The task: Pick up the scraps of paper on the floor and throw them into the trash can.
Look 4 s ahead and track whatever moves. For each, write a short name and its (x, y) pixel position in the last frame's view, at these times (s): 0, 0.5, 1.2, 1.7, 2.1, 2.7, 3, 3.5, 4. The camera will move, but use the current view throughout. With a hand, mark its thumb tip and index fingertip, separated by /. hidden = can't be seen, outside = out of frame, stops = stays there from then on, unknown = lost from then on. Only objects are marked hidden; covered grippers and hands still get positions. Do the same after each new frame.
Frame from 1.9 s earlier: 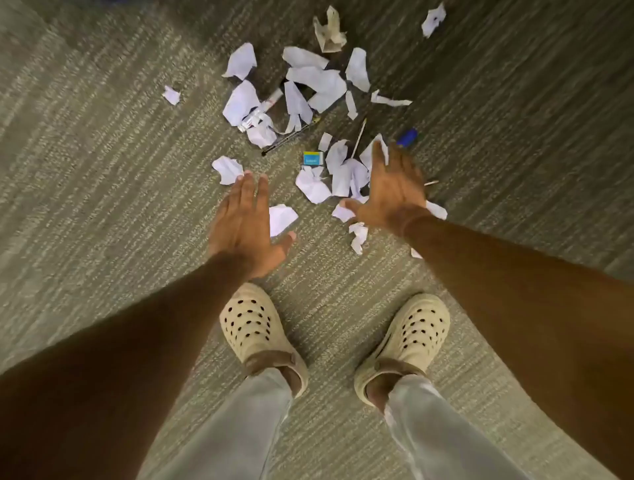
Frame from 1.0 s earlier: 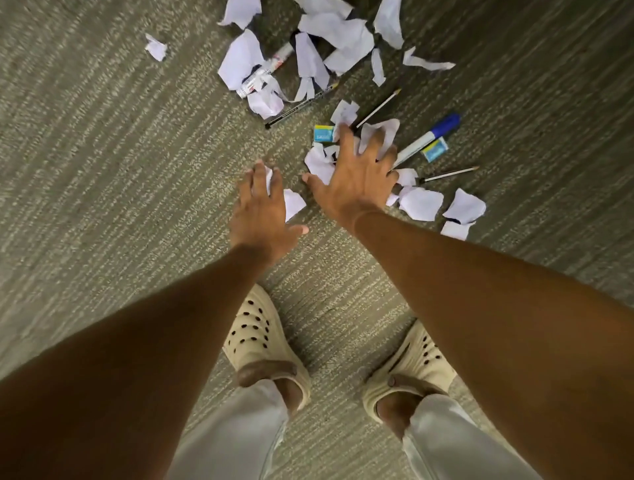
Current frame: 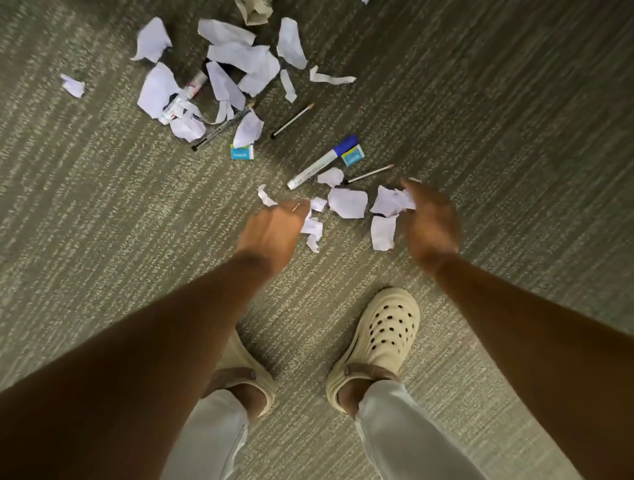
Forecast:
bunch of white paper scraps: (402, 199) (388, 215) (371, 208) (346, 218) (340, 202) hidden hidden hidden hidden
small bunch of white paper scraps: (292, 208) (319, 223) (317, 211) (324, 214) (310, 204) outside hidden hidden hidden
left hand: (273, 227)/(301, 193) (319, 254)/(330, 194) (316, 245)/(337, 206) (309, 225)/(318, 215) (283, 216)/(296, 198) outside outside outside outside
right hand: (415, 211)/(408, 179) (359, 240)/(384, 194) (355, 241)/(347, 202) (358, 228)/(347, 220) (358, 221)/(344, 204) outside outside outside outside

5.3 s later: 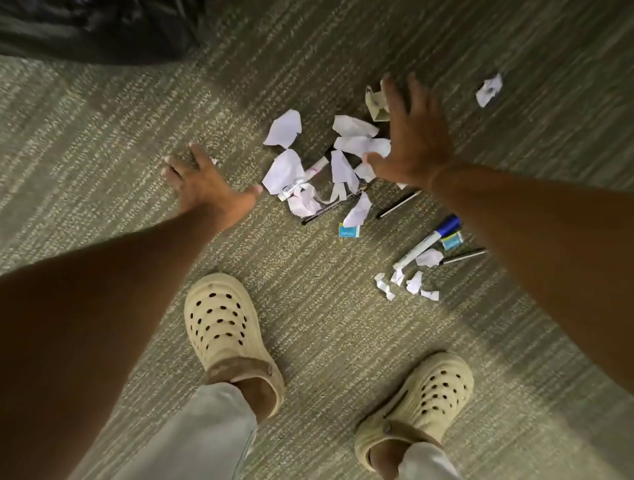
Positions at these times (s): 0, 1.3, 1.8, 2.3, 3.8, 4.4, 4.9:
bunch of white and beige paper scraps: (363, 141) (354, 152) (358, 170) (367, 119) outside hidden hidden
bunch of white paper scraps: (283, 170) (276, 156) (289, 172) (280, 131) hidden hidden hidden
small bunch of white paper scraps: (303, 202) (303, 202) (303, 202) (303, 202) (303, 202) (303, 202) (318, 206)
left hand: (259, 186)/(193, 141) (281, 177)/(272, 138) (266, 177)/(265, 174) (245, 133)/(265, 81) outside (321, 251)/(296, 195) (328, 212)/(315, 201)
right hand: (366, 156)/(388, 79) (330, 196)/(351, 134) (366, 178)/(359, 156) (406, 132)/(373, 94) outside (464, 183)/(489, 118) (475, 109)/(477, 93)

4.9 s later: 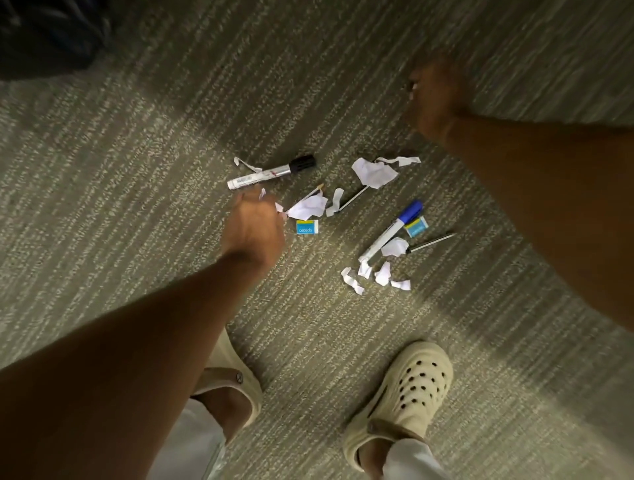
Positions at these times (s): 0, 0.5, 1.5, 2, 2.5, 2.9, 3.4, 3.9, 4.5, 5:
small bunch of white paper scraps: (271, 205) (315, 214) (317, 220) hidden hidden hidden (245, 183) (228, 241) (93, 145) outside
bunch of small white paper scraps: (376, 275) (376, 275) (376, 275) (373, 270) (366, 272) (367, 275) (367, 282) (352, 268) (160, 93) outside
left hand: (280, 210)/(267, 201) (326, 225)/(331, 187) (311, 210)/(320, 210) (235, 168)/(244, 160) (257, 186)/(256, 159) (246, 183)/(260, 168) (232, 201)/(253, 177) (222, 217)/(228, 212) (34, 136)/(56, 91) outside
right hand: (422, 87)/(424, 70) (354, 186)/(366, 154) (414, 186)/(410, 188) (393, 271)/(386, 246) (337, 284)/(376, 254) (373, 291)/(365, 263) (378, 302)/(371, 274) (365, 280)/(362, 272) (166, 107)/(145, 81) outside

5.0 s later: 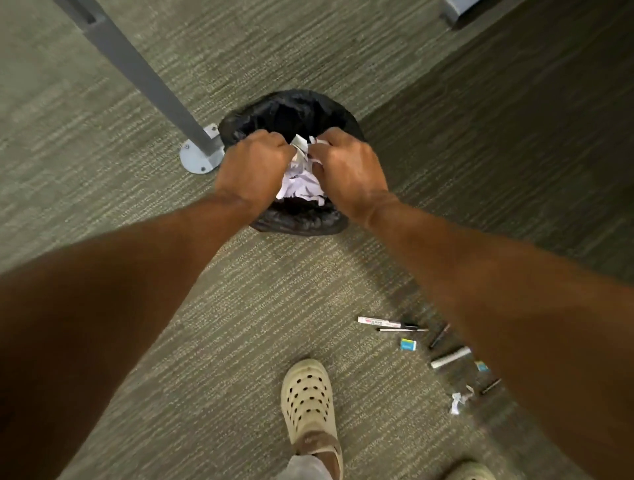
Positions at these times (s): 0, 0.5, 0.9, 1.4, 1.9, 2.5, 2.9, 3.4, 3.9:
bunch of small white paper scraps: (309, 156) (302, 182) stops
small crumpled white paper scrap: (459, 401) (459, 401) (459, 401) (459, 401) (456, 402) (443, 389) (417, 303) (308, 160) hidden
left hand: (269, 164)/(277, 162) (295, 193)/(282, 140) (326, 237)/(305, 165) (416, 398)/(414, 336) (425, 430)/(431, 376) (428, 416)/(431, 362) (418, 365)/(401, 303) (373, 298)/(347, 236) (377, 318)/(358, 258)
right hand: (322, 163)/(320, 156) (304, 197)/(305, 143) (334, 223)/(344, 161) (486, 416)/(496, 372) (451, 413)/(459, 381) (454, 401)/(446, 392) (430, 313)/(421, 304) (327, 177)/(320, 177) (359, 235)/(363, 190)

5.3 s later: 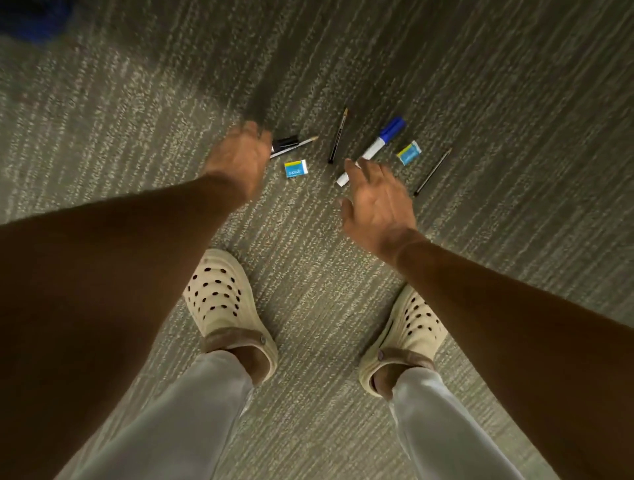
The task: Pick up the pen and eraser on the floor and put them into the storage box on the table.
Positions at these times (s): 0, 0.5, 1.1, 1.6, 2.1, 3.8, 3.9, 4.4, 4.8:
white marker with black cap: (279, 144) (356, 134) (382, 162) (332, 165) (297, 168) (231, 189) (231, 188) (222, 176) (242, 104)
white marker with blue cap: (371, 150) (371, 150) (389, 149) (336, 153) (298, 156) (224, 176) (224, 175) (214, 158) (229, 54)
thin black ballpoint pen: (294, 146) (294, 146) (294, 146) (294, 146) (294, 146) hidden (280, 141) (280, 109) (419, 89)
thin black ballpoint pen: (338, 137) (338, 137) (338, 137) (338, 137) (338, 137) hidden hidden hidden (426, 92)
thin black ballpoint pen: (433, 171) (433, 171) (433, 171) (441, 162) (430, 151) hidden hidden hidden (425, 106)
left hand: (240, 160)/(256, 129) (335, 153)/(336, 121) (365, 168)/(366, 145) (326, 169)/(314, 144) (285, 174)/(277, 157) (197, 184)/(203, 132) (196, 182)/(202, 131) (186, 170)/(183, 92) (161, 77)/outside
right hand: (347, 198)/(354, 158) (395, 197)/(405, 157) (433, 192)/(443, 167) (440, 166)/(449, 165) (434, 149)/(439, 147) unknown

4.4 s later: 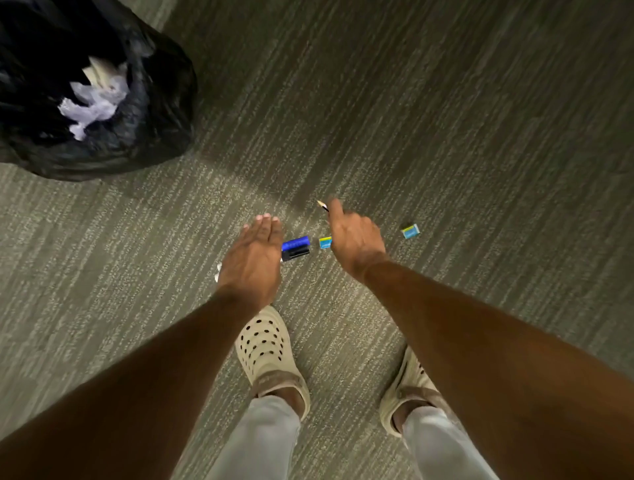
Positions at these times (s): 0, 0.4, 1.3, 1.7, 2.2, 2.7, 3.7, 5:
white marker with black cap: (292, 254) (344, 233) hidden hidden hidden hidden hidden hidden
white marker with blue cap: (292, 244) (353, 221) hidden hidden hidden hidden hidden hidden
thin black ballpoint pen: (327, 209) (432, 221) hidden hidden hidden hidden hidden hidden
left hand: (272, 251)/(275, 205) (311, 225)/(335, 153) unknown
right hand: (345, 225)/(334, 214) (412, 217)/(393, 195) unknown

